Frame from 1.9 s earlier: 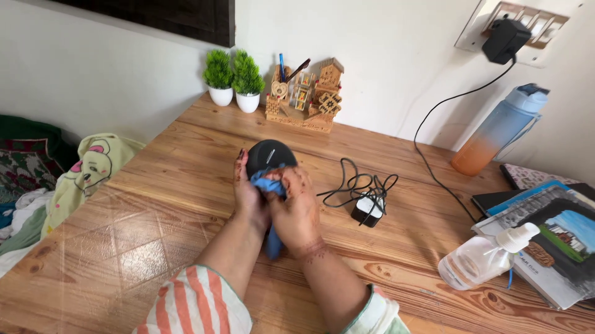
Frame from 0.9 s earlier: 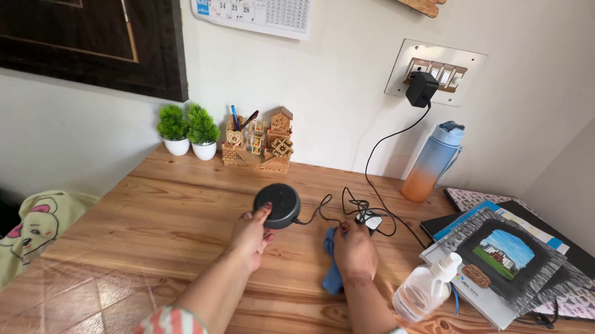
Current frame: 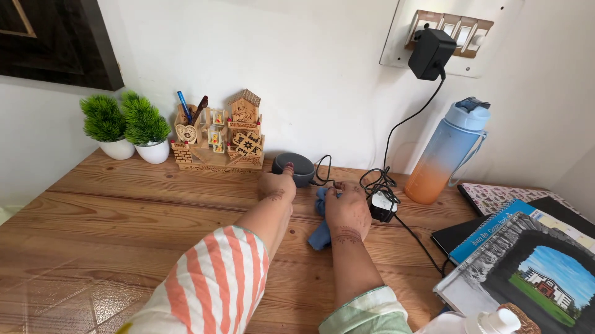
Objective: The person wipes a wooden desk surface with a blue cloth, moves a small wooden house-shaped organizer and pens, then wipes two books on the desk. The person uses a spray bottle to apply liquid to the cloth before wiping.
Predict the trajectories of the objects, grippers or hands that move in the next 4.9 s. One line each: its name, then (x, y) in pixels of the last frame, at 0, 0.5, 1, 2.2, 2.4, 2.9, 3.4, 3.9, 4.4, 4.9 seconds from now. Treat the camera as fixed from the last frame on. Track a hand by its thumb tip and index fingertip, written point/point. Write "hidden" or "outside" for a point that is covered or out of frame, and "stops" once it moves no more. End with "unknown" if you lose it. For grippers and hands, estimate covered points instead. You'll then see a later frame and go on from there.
power adapter with tangled black cable: (382, 205) (381, 194) (372, 195) (343, 188) (337, 183) (297, 150) (285, 153) stops
blue cloth: (321, 221) (338, 224) (345, 232) (336, 230) (335, 229) (342, 208) (334, 183) (340, 171) (351, 210) outside
left hand: (291, 166)/(271, 175) (293, 180)/(281, 174) (350, 201)/(351, 187) (339, 196)/(338, 181) (332, 191)/(332, 173) (304, 155)/(277, 148) (292, 189)/(287, 187) (297, 197)/(292, 189) (288, 218)/(287, 204) (174, 301)/(167, 260)
right hand: (332, 186)/(338, 191) (371, 207)/(376, 205) (379, 201)/(390, 210) (351, 192)/(348, 190) (352, 195)/(344, 184) (372, 195)/(385, 194) (316, 190)/(318, 178) (326, 179)/(327, 173) (323, 218)/(335, 203) outside

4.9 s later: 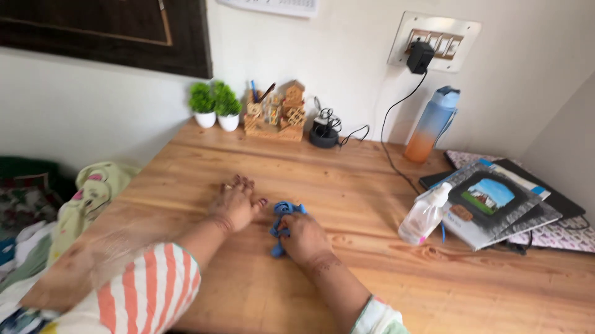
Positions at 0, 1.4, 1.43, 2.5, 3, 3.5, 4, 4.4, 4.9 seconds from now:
blue cloth: (284, 221) (298, 215) (295, 216) (360, 175) (282, 214) (273, 220) (265, 208) (238, 161) (270, 160)
left hand: (262, 201)/(253, 182) (203, 217)/(188, 195) (203, 217)/(188, 196) (198, 213)/(187, 190) (198, 202)/(186, 190) (197, 206)/(187, 195) (206, 215)/(192, 197) stops
right hand: (281, 237)/(279, 228) (299, 183)/(301, 187) (300, 189)/(304, 191) (333, 170)/(348, 163) (250, 226)/(262, 207) (242, 235)/(254, 217) (236, 219)/(245, 199) (209, 167)/(220, 152) (250, 161)/(258, 151)

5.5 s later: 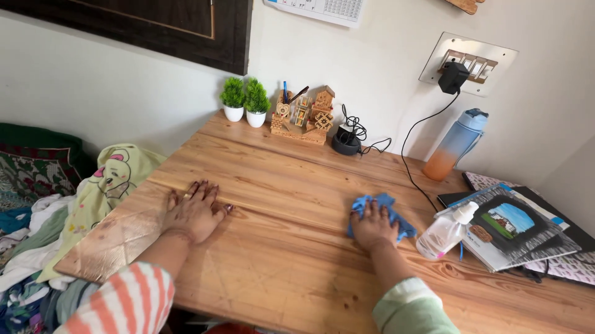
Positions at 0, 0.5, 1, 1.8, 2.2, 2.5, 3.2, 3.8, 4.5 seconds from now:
blue cloth: (379, 215) (229, 233) (256, 153) (254, 143) (301, 166) (288, 201) (311, 179) (333, 176) (351, 230)
left hand: (225, 206)/(215, 185) (184, 214)/(177, 190) (180, 224)/(166, 186) (178, 217)/(165, 184) (179, 215)/(168, 190) (178, 218)/(169, 196) (181, 219)/(171, 199) (183, 216)/(171, 199) (173, 215)/(169, 198)
right hand: (354, 210)/(366, 201) (200, 257)/(203, 228) (230, 156)/(240, 145) (230, 146)/(237, 136) (276, 167)/(286, 157) (259, 207)/(271, 191) (287, 181)/(296, 170) (309, 174)/(321, 165) (321, 232)/(335, 216)

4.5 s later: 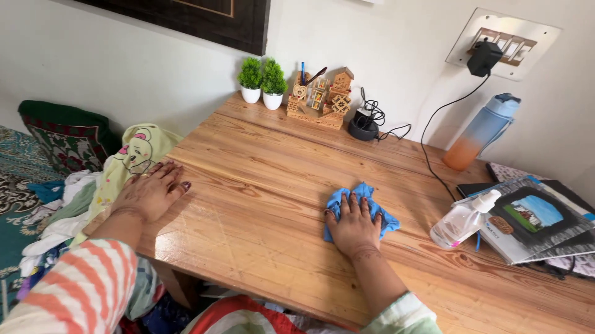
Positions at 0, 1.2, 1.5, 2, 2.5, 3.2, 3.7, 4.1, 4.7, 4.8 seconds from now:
blue cloth: (359, 210) (393, 176) (391, 197) (205, 191) (371, 213) (195, 213) (208, 206) (396, 246) (442, 273) (442, 273)
left hand: (185, 185)/(182, 169) (180, 181)/(179, 165) (183, 182)/(179, 168) (175, 173)/(176, 166) (176, 173)/(175, 168) (163, 163)/(172, 154) (158, 166)/(166, 155) (176, 174)/(177, 166) (280, 191)/(283, 175) (289, 194)/(291, 177)
right hand: (329, 209)/(344, 196) (369, 170)/(383, 163) (364, 187)/(381, 181) (171, 206)/(188, 184) (341, 210)/(355, 198) (154, 242)/(172, 208) (172, 230)/(187, 201) (368, 252)/(378, 229) (507, 236)/(501, 249) (509, 235)/(504, 247)

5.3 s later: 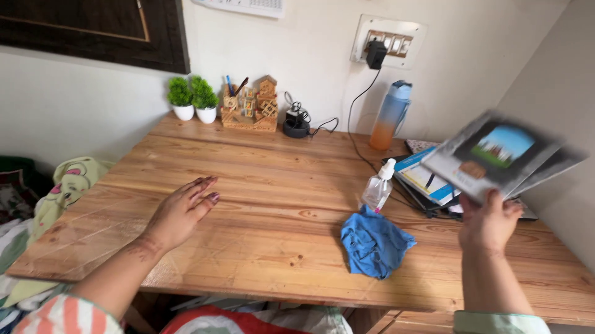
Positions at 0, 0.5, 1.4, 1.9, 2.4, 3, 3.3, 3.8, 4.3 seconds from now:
blue cloth: (375, 243) (375, 243) (375, 243) (375, 243) (375, 243) (265, 202) (222, 171) (226, 146) (233, 168)
grey book with stone arch cover: (492, 156) (261, 147) (221, 179) (218, 176) (224, 175) (227, 178) (220, 169) stops
grey book with stone arch cover: (556, 162) (432, 182) (240, 213) (239, 211) (244, 207) (249, 216) stops
left hand: (217, 200)/(218, 183) (229, 182)/(236, 178) (204, 213)/(196, 201) (201, 210)/(191, 207) (204, 207)/(201, 205) (228, 212)/(202, 178) (225, 217)/(203, 191) (221, 214)/(197, 181) (221, 210)/(202, 177)
right hand: (494, 185)/(506, 194) (307, 164)/(302, 168) unknown

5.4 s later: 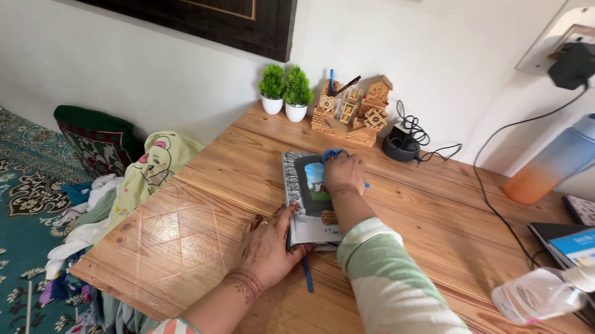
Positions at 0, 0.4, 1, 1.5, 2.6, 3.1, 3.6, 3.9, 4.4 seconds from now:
blue cloth: (335, 156) (354, 198) (394, 279) (430, 317) (351, 268) (358, 192) (344, 275) (344, 262) (364, 190)
grey book with stone arch cover: (316, 196) (316, 196) (369, 247) (409, 260) (359, 247) (343, 266) (358, 259) (357, 260) (348, 269)
left hand: (309, 244)/(295, 203) (312, 243)/(296, 201) (331, 264)/(327, 233) (348, 261)/(348, 233) (314, 225)/(309, 226) (306, 233)/(304, 240) (309, 230)/(307, 236) (313, 224)/(309, 237) (322, 240)/(311, 239)
right hand: (336, 155)/(343, 159) (361, 207)/(361, 206) (399, 274)/(409, 266) (434, 288)/(424, 283) (329, 285)/(333, 250) (340, 195)/(347, 181) (316, 309)/(320, 270) (320, 286)/(319, 252) (357, 194)/(362, 186)

